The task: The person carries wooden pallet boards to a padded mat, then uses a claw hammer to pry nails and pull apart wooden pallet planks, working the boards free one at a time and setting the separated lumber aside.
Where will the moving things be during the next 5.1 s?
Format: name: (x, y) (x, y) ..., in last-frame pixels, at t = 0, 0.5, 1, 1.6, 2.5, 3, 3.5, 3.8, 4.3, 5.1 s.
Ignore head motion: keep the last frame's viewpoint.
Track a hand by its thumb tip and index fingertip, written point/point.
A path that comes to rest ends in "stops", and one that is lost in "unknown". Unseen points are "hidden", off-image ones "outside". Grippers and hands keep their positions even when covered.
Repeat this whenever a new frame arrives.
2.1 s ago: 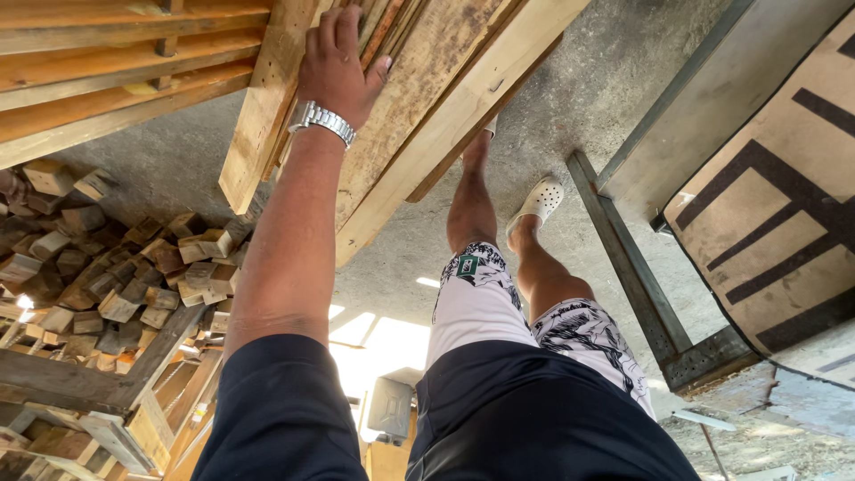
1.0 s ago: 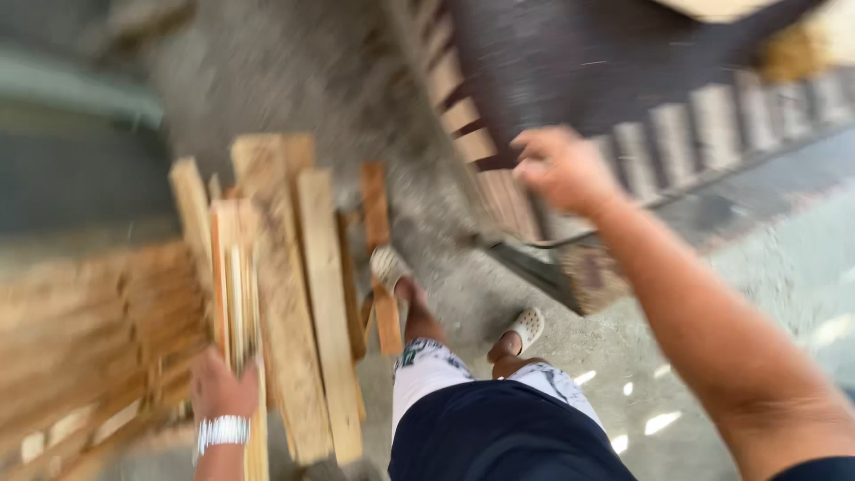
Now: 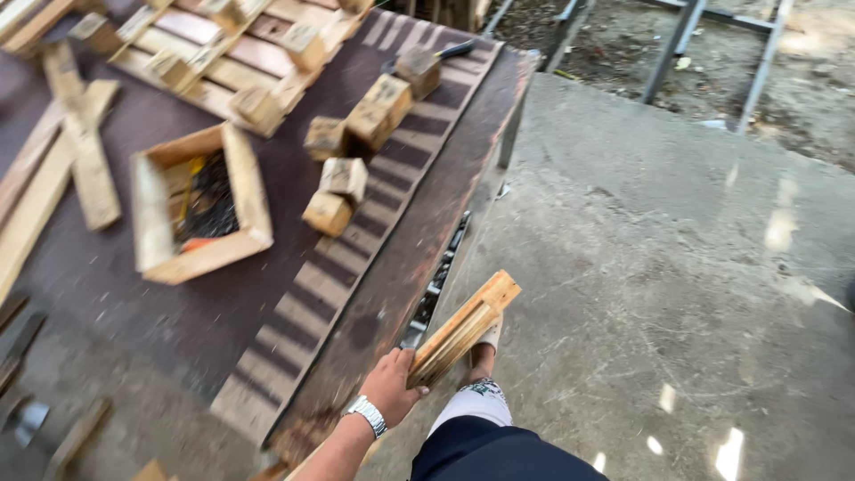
bundle of wooden planks: (434, 354) (468, 209) (474, 130) (461, 118) (413, 54) (253, 57) (241, 70) (239, 56) stops
left hand: (428, 391)/(413, 354) (473, 215)/(459, 193) (492, 124)/(467, 102) (486, 105)/(457, 94) outside/(406, 12) outside/(213, 21) (220, 32)/(204, 49) (295, 3)/(281, 8) (301, 10)/(291, 14) (226, 149)/(229, 156)

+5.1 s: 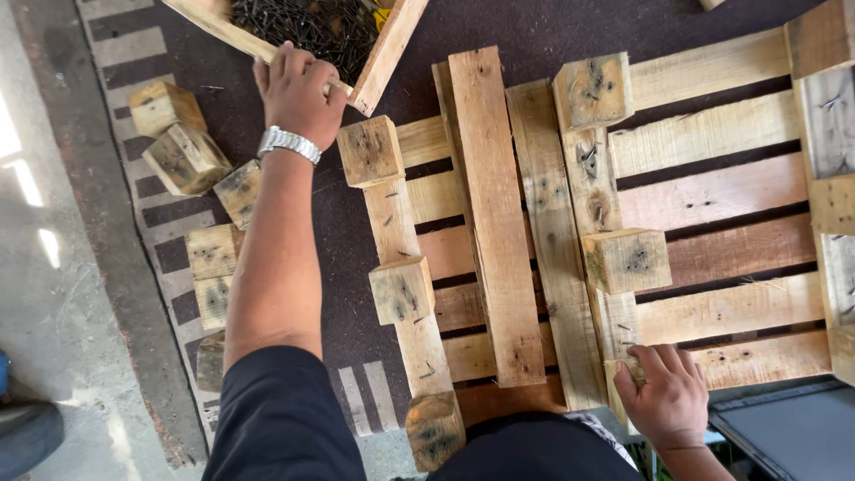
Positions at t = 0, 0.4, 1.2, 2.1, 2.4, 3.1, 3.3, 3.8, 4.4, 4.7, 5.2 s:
yellow and black claw hammer: (277, 380) (277, 380) (277, 380) (277, 380) (277, 380) (277, 380) (277, 380) (277, 380) (277, 380) (277, 380) (274, 362)
handful of dark nails: hidden hidden hidden hidden hidden hidden (283, 107) (411, 246) (488, 445) (409, 458) hidden
left hand: (339, 86)/(334, 83) (342, 58)/(325, 50) (366, 85)/(353, 52) unknown
right hand: (622, 364)/(631, 351) (627, 370)/(636, 356) (638, 376)/(648, 362) (639, 375)/(653, 363) (641, 375)/(654, 363) (641, 376)/(654, 364) (638, 373)/(648, 363) (628, 367)/(639, 360) (623, 362)/(631, 360) (621, 355)/(627, 346) (623, 337)/(628, 323)

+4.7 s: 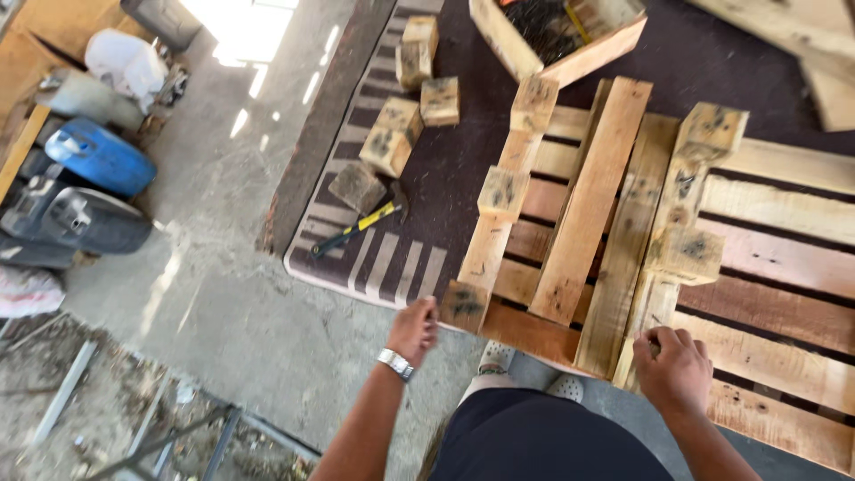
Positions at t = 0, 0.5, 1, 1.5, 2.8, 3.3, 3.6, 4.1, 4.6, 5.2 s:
wide orange-tan wooden plank: (592, 200) (592, 200) (592, 200) (592, 200) (573, 187) (796, 251) outside (848, 310) (842, 339) (843, 350)
yellow and black claw hammer: (366, 222) (370, 217) (393, 244) (687, 351) outside outside outside outside outside outside
left hand: (430, 297)/(430, 312) (363, 240)/(346, 223) (403, 255)/(402, 262) (652, 365)/(640, 360) (575, 264)/(537, 244) (847, 373)/(763, 337) outside outside/(840, 408) outside/(835, 398) outside/(833, 418)
right hand: (641, 338)/(649, 340) (648, 339)/(657, 337) (646, 335)/(663, 330) (665, 336)/(639, 327) outside outside outside outside outside outside

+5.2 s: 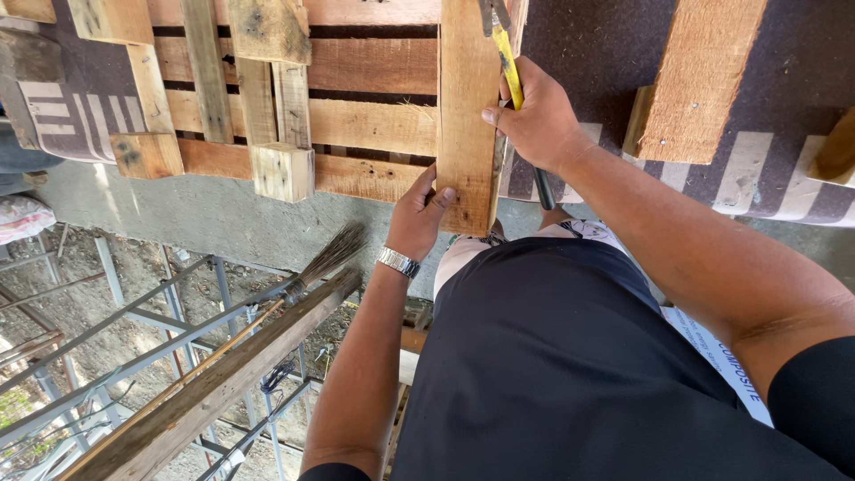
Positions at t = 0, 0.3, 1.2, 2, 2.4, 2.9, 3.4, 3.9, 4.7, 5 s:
wide orange-tan wooden plank: (469, 83) (470, 84) (483, 64) (482, 74) (470, 39) (475, 18) stops
yellow and black claw hammer: (514, 88) (515, 89) (522, 92) (579, 184) (503, 295) (480, 307) (490, 286) (491, 285) (481, 301) (479, 307)
left hand: (453, 189)/(442, 163) (453, 190)/(441, 163) (456, 192)/(444, 163) (463, 207)/(464, 172) (455, 203)/(460, 181) (451, 188)/(460, 160) (451, 185)/(456, 159) (447, 187)/(448, 165) (448, 185)/(447, 164) (450, 179)/(445, 162)
right hand: (485, 109)/(508, 99) (486, 110)/(510, 99) (493, 113)/(516, 104) (563, 186)/(579, 174) (503, 292)/(495, 279) (470, 312)/(473, 288) (481, 291)/(482, 271) (481, 292)/(482, 273) (470, 306)/(478, 280) (461, 309)/(478, 289)

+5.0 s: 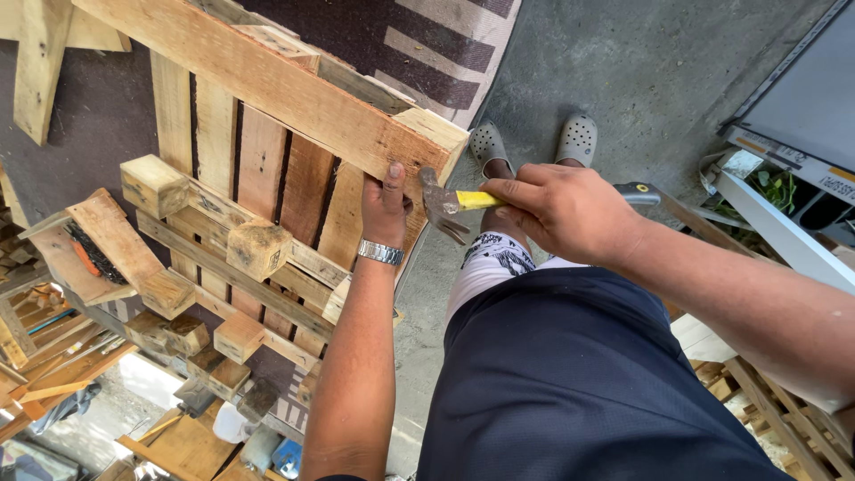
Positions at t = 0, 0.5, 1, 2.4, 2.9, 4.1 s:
wide orange-tan wooden plank: (267, 80) (286, 86) (263, 70) stops
yellow and black claw hammer: (514, 199) (510, 211) (597, 216) (533, 274) (532, 301) (518, 266)
handful of dark nails: hidden hidden (424, 278) (385, 235) (401, 263) (411, 173)
left hand: (394, 165)/(401, 163) (381, 171)/(391, 165) (422, 266)/(429, 251) (383, 212)/(381, 207) (403, 250)/(424, 252) (432, 172)/(427, 170)
right hand: (502, 221)/(489, 188) (506, 226)/(495, 200) (588, 225)/(592, 201) (522, 288)/(528, 263) (517, 308)/(519, 263) (506, 295)/(518, 286)

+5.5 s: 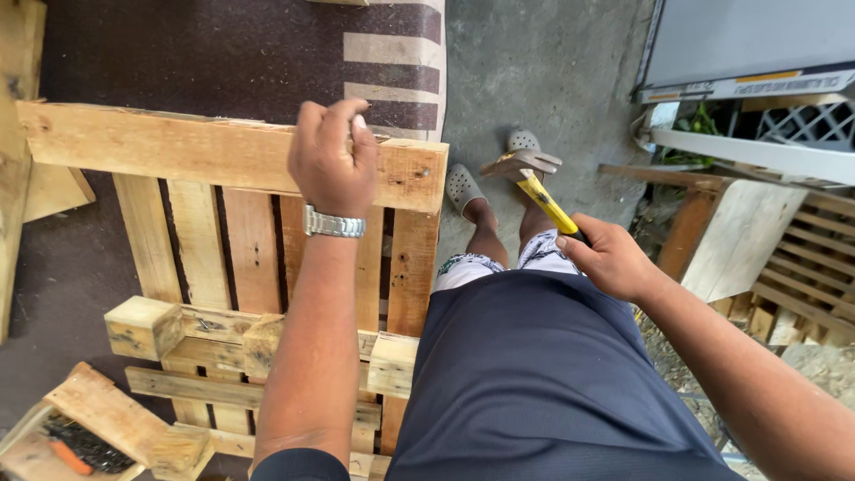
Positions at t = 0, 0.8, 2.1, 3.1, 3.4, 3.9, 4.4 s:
yellow and black claw hammer: (552, 211) (515, 194) (525, 171) (604, 177) (506, 185) (522, 165) (615, 129)
handful of dark nails: hidden (360, 133) (324, 113) hidden hidden hidden hidden
left hand: (358, 116)/(363, 105) (365, 121)/(366, 108) (328, 102)/(322, 84) (350, 83)/(337, 68) (351, 79)/(337, 64) (354, 76)/(341, 62) (352, 76)/(344, 69)
right hand: (560, 240)/(571, 246) (532, 203)/(533, 211) (524, 193)/(530, 208) (578, 220)/(578, 221) (527, 206)/(532, 208) (535, 200)/(541, 208) (580, 187)/(584, 193)

